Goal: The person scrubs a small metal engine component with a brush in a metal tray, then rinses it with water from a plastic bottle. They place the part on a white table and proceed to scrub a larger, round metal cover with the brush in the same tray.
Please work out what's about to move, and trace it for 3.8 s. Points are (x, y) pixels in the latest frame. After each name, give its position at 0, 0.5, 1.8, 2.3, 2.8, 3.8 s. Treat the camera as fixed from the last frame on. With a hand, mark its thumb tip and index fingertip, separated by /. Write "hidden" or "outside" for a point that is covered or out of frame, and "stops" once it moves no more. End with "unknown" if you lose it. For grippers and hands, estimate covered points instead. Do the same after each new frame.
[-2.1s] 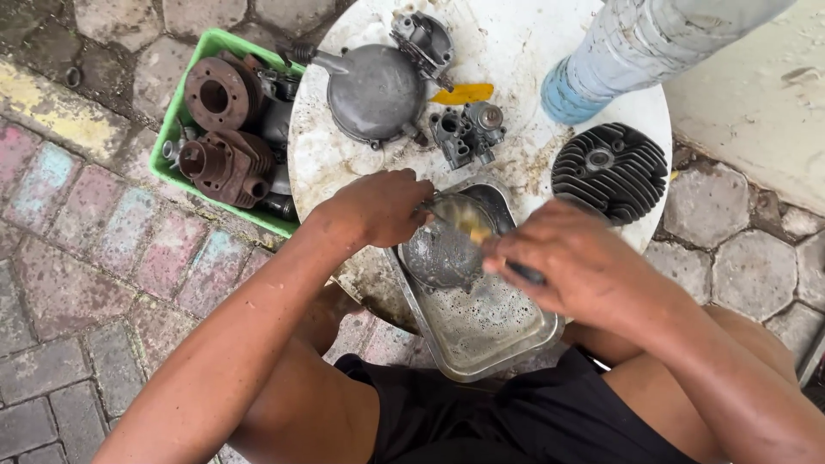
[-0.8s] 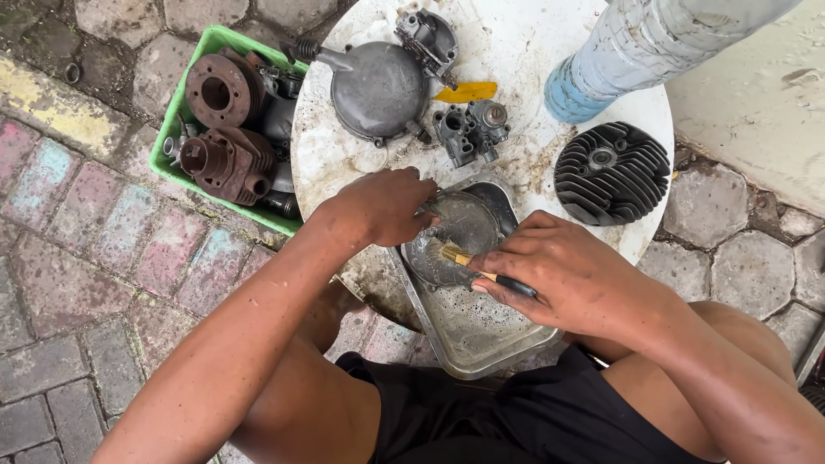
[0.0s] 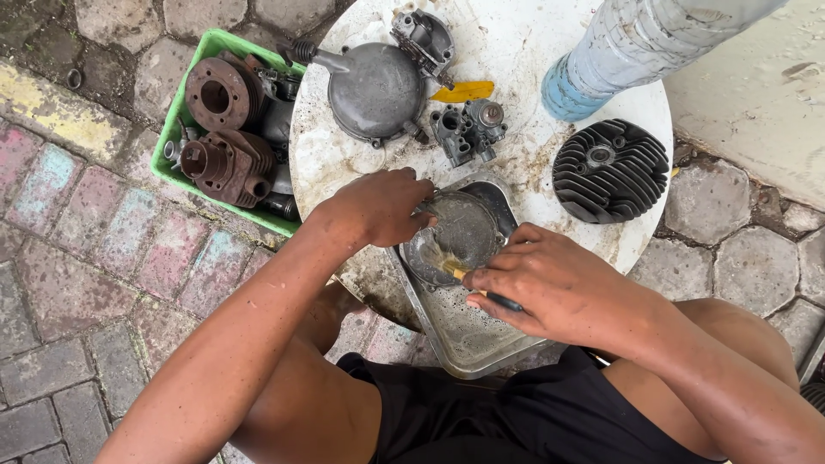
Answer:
small black-handled brush: (474, 284) (479, 272) (480, 270) (501, 249) (508, 266) (508, 234)
left hand: (436, 221)/(423, 208) (436, 221)/(421, 209) (434, 221)/(421, 209) (433, 220)/(422, 207) (433, 222)/(419, 212) (447, 207)/(421, 214)
right hand: (470, 304)/(469, 287) (475, 294)/(473, 279) (469, 289)/(469, 281) (492, 267)/(489, 256) (507, 293)/(505, 282) (506, 252)/(497, 243)

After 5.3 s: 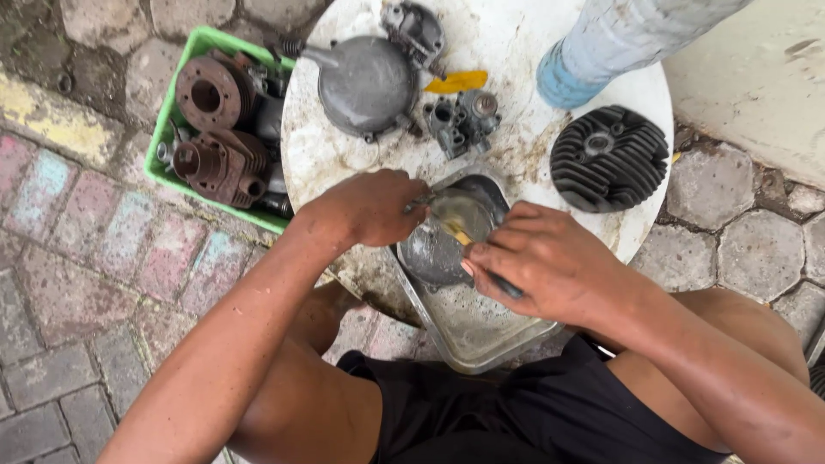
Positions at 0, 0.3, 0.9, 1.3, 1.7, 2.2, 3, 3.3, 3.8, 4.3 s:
small black-handled brush: (476, 253) (469, 260) (478, 255) (481, 250) (480, 248) (485, 261) (482, 286) (484, 285) (498, 272) (486, 302)
left hand: (429, 210)/(422, 205) (429, 212)/(421, 203) (412, 221)/(422, 198) (420, 222)/(417, 202) (421, 222)/(417, 205) (420, 224)/(417, 206) (416, 222)/(423, 203) stops
right hand: (470, 270)/(466, 265) (461, 274)/(455, 266) (467, 264)/(474, 258) (471, 261)/(481, 263) (469, 261)/(486, 258) (494, 297)/(481, 274) (483, 301)/(485, 296) (482, 308)/(485, 299) (513, 308)/(496, 284) (495, 333)/(493, 322)

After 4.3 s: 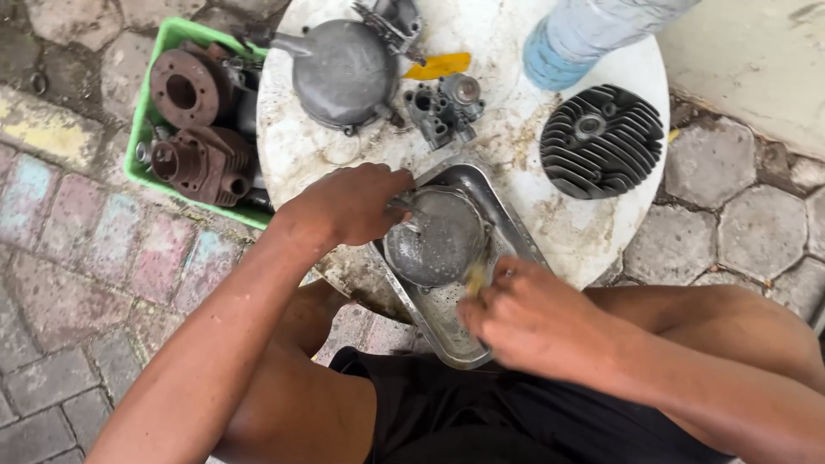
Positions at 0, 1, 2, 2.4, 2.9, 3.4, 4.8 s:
small black-handled brush: (476, 295) (454, 314) (465, 314) (474, 291) (476, 296) (477, 268) (468, 292)
right hand: (485, 327)/(483, 315) (454, 330)/(463, 327) (461, 333)/(473, 328) (471, 321)/(474, 315) (472, 322)/(490, 317) (476, 305)/(471, 284) (463, 314)/(465, 307)

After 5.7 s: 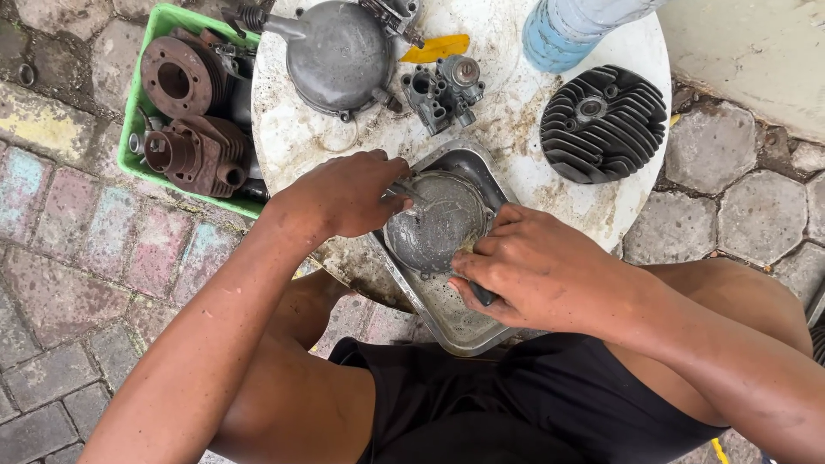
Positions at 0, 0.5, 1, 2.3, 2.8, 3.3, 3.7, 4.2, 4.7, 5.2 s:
small black-handled brush: (474, 273) (467, 280) (473, 259) (459, 269) (465, 264) (459, 301) (458, 287) (462, 290) (450, 267) (448, 281)
right hand: (455, 281)/(478, 279) (446, 285)/(464, 276) (458, 264)/(472, 270) (464, 300)/(446, 268) (490, 306)/(465, 289) (462, 313)/(472, 300) (456, 309)/(466, 299) (458, 308)/(467, 300) (442, 285)/(458, 278) (441, 289)/(451, 287)

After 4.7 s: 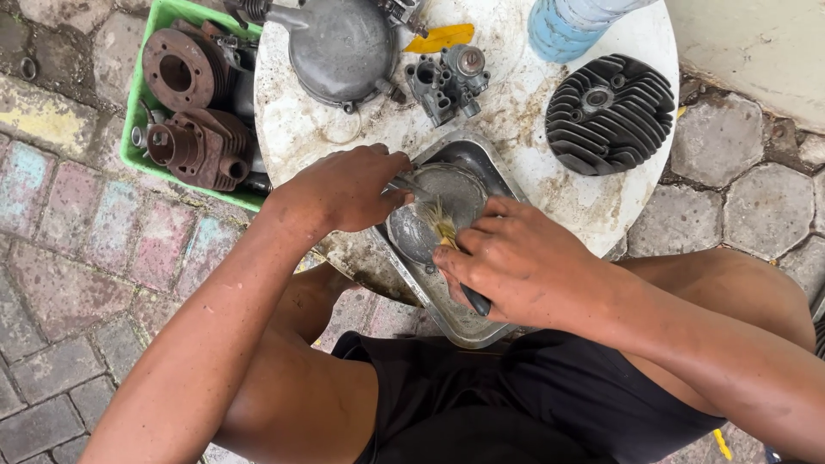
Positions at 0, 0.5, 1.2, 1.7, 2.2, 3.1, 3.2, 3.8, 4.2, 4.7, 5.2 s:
small black-handled brush: (455, 258) (454, 272) (461, 263) (459, 279) (462, 279) (455, 247) (457, 255) (457, 282) (457, 269) stops
right hand: (447, 276)/(463, 269) (446, 280)/(456, 278) (445, 264)/(469, 267) (452, 292)/(464, 292) (461, 297)/(467, 292) (450, 260)/(456, 251) (457, 271)/(458, 253) (449, 294)/(460, 288) (445, 273)/(460, 271) (458, 287)/(467, 281) (454, 273)/(453, 262)

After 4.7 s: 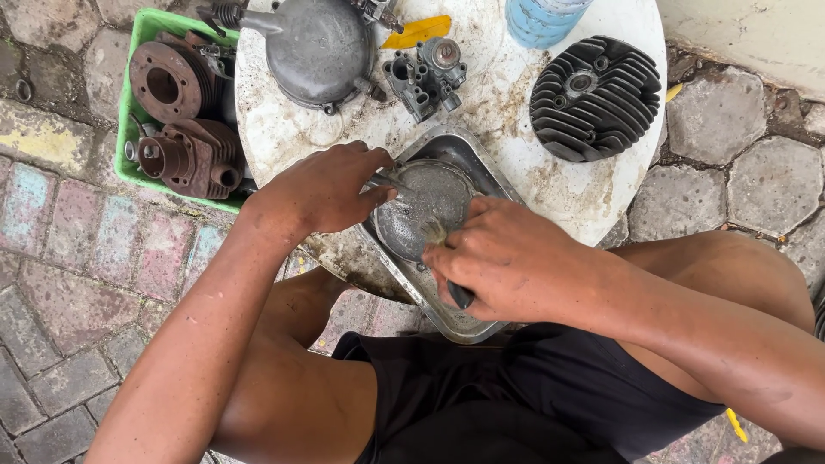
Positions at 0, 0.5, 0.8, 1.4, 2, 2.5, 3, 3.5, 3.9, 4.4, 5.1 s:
round grey metal engine cover: (424, 210) (425, 210) (423, 211) (427, 212) (455, 208) (429, 174) (424, 183) (434, 215) (435, 216) (432, 217) (430, 221)
small black-handled brush: (445, 264) (442, 263) (435, 264) (460, 232) (535, 238) (489, 269) (487, 259) (465, 251) (470, 244) (478, 252) (447, 231)
left hand: (385, 189)/(388, 167) (383, 189)/(386, 167) (383, 190)/(388, 168) (383, 193)/(383, 183) (415, 186)/(377, 212) (374, 134)/(331, 184) (401, 187)/(374, 182) (411, 201)/(390, 194) (410, 194)/(392, 191) (407, 193)/(390, 197) (414, 186)/(395, 201)
right hand: (441, 283)/(451, 276) (436, 269)/(435, 257) (438, 280)/(433, 271) (468, 247)/(462, 233) (528, 246)/(522, 244) (498, 286)/(492, 281) (483, 275)/(491, 277) (460, 271)/(461, 269) (483, 272)/(462, 246) (495, 275)/(485, 270) (451, 247)/(439, 233)

